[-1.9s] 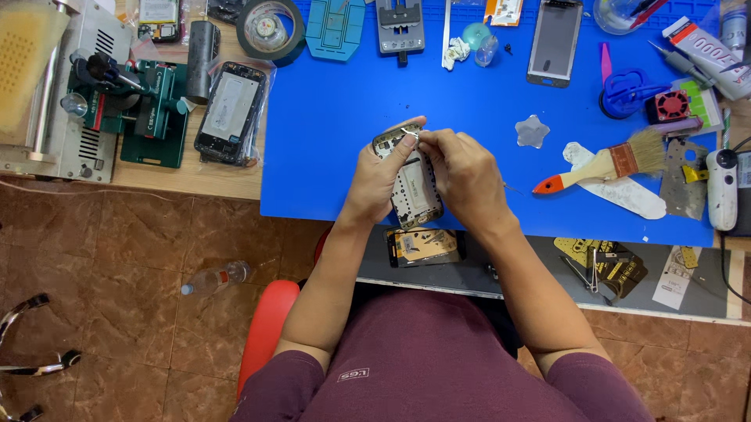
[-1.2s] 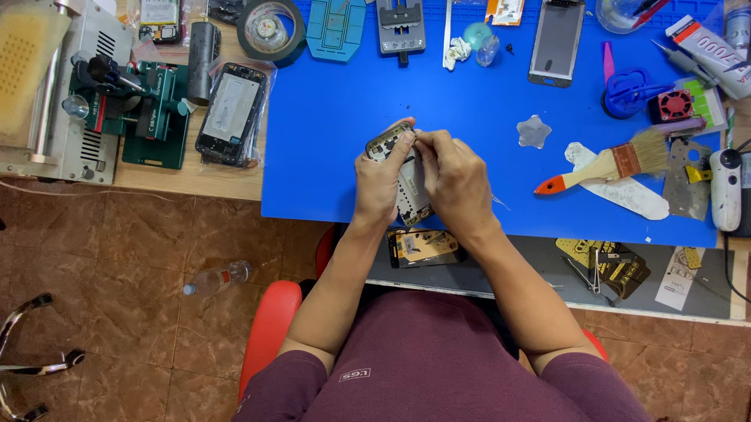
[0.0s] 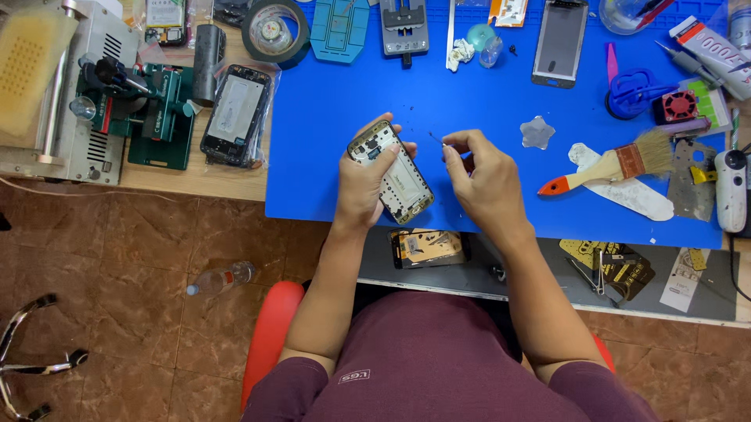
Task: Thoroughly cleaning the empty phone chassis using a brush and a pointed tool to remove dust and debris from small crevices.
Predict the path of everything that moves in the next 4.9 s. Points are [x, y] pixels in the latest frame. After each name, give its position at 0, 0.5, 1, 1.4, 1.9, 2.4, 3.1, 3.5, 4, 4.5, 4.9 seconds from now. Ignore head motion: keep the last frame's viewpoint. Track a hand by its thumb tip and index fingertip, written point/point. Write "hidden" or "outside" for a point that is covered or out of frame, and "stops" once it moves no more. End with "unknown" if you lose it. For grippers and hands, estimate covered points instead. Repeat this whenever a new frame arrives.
empty phone chassis: [392, 172] [386, 173] [408, 176] [411, 174] [409, 169] [408, 165] [408, 169] [406, 169] [406, 171] [406, 173] [412, 187]
red-handled pointed blade tool: [451, 149] [451, 172] [461, 155] [436, 155] [431, 154] [427, 150] [429, 150] [428, 151] [430, 151] [439, 152] [457, 140]
left hand: [401, 146]/[389, 115] [394, 149]/[387, 117] [409, 152]/[406, 119] [414, 146]/[412, 118] [413, 141]/[411, 118] [411, 138]/[410, 115] [413, 140]/[409, 119] [412, 139]/[409, 119] [417, 139]/[411, 120] [425, 147]/[414, 116] [429, 168]/[415, 145]
right hand: [448, 148]/[443, 143] [455, 178]/[434, 160] [453, 148]/[448, 144] [422, 151]/[417, 143] [419, 147]/[417, 142] [417, 143]/[416, 139] [417, 144]/[415, 140] [415, 144]/[413, 140] [417, 144]/[414, 138] [427, 145]/[424, 139] [424, 145]/[431, 137]

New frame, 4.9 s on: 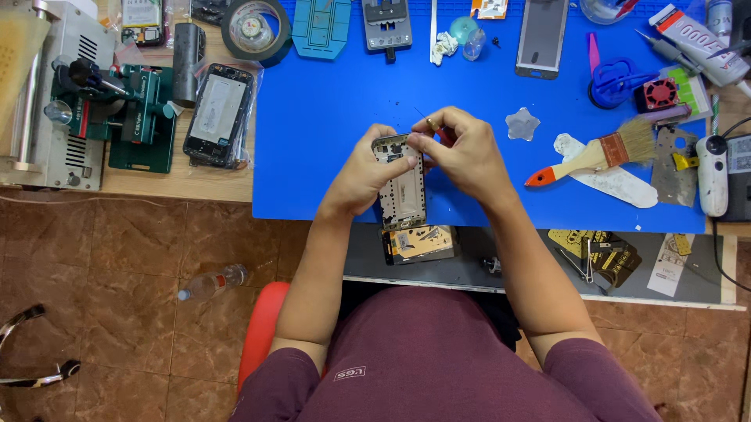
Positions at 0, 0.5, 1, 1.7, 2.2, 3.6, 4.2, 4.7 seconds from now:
empty phone chassis: [400, 182] [399, 171] [379, 164] [383, 162] [386, 164] [380, 162] [380, 161] [395, 171]
red-handled pointed blade tool: [444, 134] [448, 125] [443, 142] [429, 162] [425, 158] [406, 141] [402, 135] [430, 150]
left hand: [416, 163]/[402, 140] [401, 163]/[395, 125] [391, 172]/[382, 123] [395, 177]/[384, 126] [399, 176]/[384, 129] [395, 177]/[381, 129] [395, 178]/[381, 131] [398, 199]/[405, 136]
right hand: [411, 139]/[417, 131] [437, 119]/[447, 127] [450, 149]/[440, 134] [438, 169]/[421, 156] [434, 166]/[417, 151] [416, 143]/[399, 135] [416, 138]/[399, 133] [444, 161]/[426, 149]

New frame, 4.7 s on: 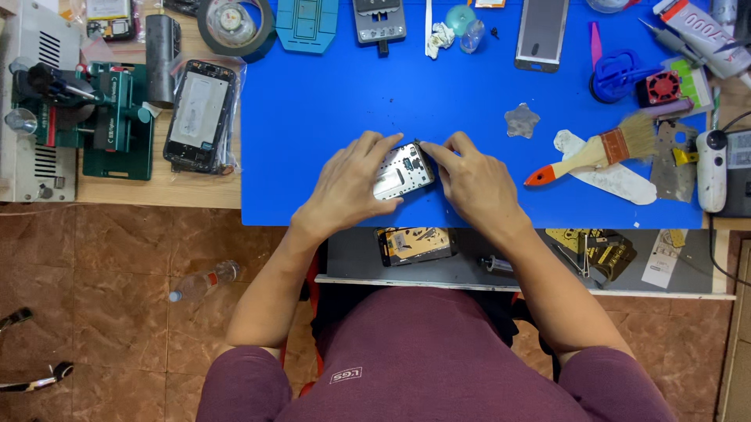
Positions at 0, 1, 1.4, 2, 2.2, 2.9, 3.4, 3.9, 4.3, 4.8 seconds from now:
empty phone chassis: [392, 175] [376, 159] [372, 149] [368, 138] [366, 137] [366, 135] [379, 152] stops
red-handled pointed blade tool: [428, 152] [428, 147] [426, 145] [428, 151] [416, 143] [408, 139] [425, 164] [403, 148] [391, 139] [381, 133]
left hand: [395, 203]/[401, 138] [379, 188]/[369, 125] [374, 180]/[358, 107] [341, 115]/[331, 88] [343, 114]/[333, 87] [340, 111]/[338, 91] [361, 127]/[362, 109] [357, 124]/[349, 113] stops
right hand: [443, 163]/[423, 151] [446, 149]/[423, 146] [448, 147]/[421, 146] [446, 160]/[421, 149] [431, 150]/[408, 143] [424, 144]/[400, 135] [440, 172]/[417, 159] [415, 153]/[394, 145] [406, 141]/[383, 135] [396, 133]/[373, 130]

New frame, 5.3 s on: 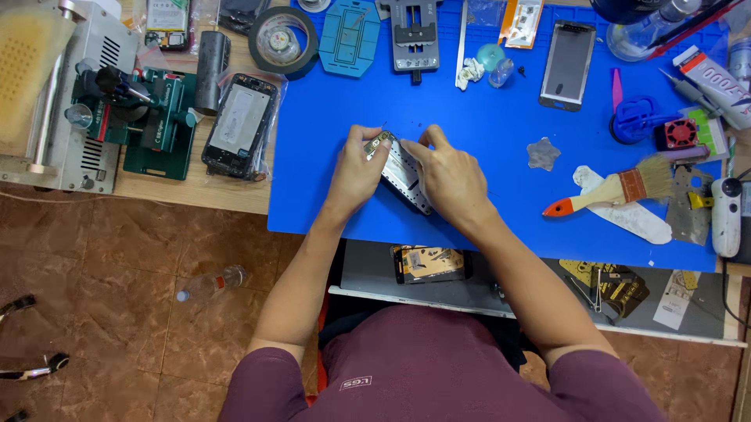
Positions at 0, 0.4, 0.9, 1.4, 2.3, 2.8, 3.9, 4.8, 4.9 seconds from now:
empty phone chassis: [400, 171] [401, 173] [401, 177] [385, 184] [394, 200] [391, 197] [398, 204] [392, 199] [391, 200]
red-handled pointed blade tool: [411, 152] [405, 143] [415, 143] [452, 179] [481, 189] [444, 189] [439, 185] [440, 182] [433, 180]
left hand: [386, 143]/[379, 133] [387, 143]/[381, 132] [393, 146]/[388, 133] [388, 149]/[383, 132] [407, 179]/[401, 142] stops
right hand: [425, 156]/[404, 148] [418, 144]/[393, 137] [424, 146]/[405, 136] [449, 175]/[447, 169] [473, 192]/[467, 182] [445, 189]/[434, 182] [449, 193]/[432, 181] [450, 188]/[433, 179] [444, 184]/[427, 174]

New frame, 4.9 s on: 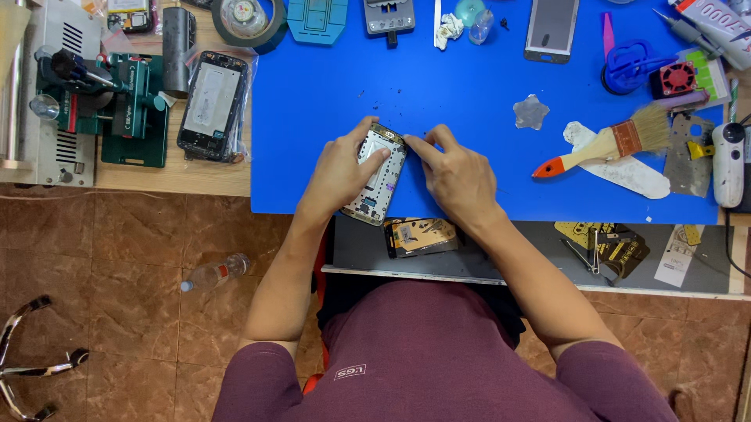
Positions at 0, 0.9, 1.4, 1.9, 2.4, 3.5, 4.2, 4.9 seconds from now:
empty phone chassis: [374, 173] [372, 174] [371, 173] [370, 176] [374, 176] [383, 190] [384, 156] [343, 134]
red-handled pointed blade tool: [415, 149] [404, 144] [397, 138] [396, 140] [442, 142] [436, 132] [470, 132] [543, 132]
left hand: [387, 150]/[379, 117] [388, 152]/[378, 119] [385, 152]/[376, 117] [384, 156]/[372, 121] [389, 160]/[379, 135] [401, 173]/[401, 151] [379, 129]/[379, 96] [336, 109]/[332, 72]
right hand: [427, 153]/[409, 144] [414, 145]/[401, 141] [406, 141]/[388, 136] [406, 137]/[388, 137] [441, 145]/[433, 138] [404, 141]/[409, 147] [460, 123]/[458, 122] [454, 107]/[464, 108]

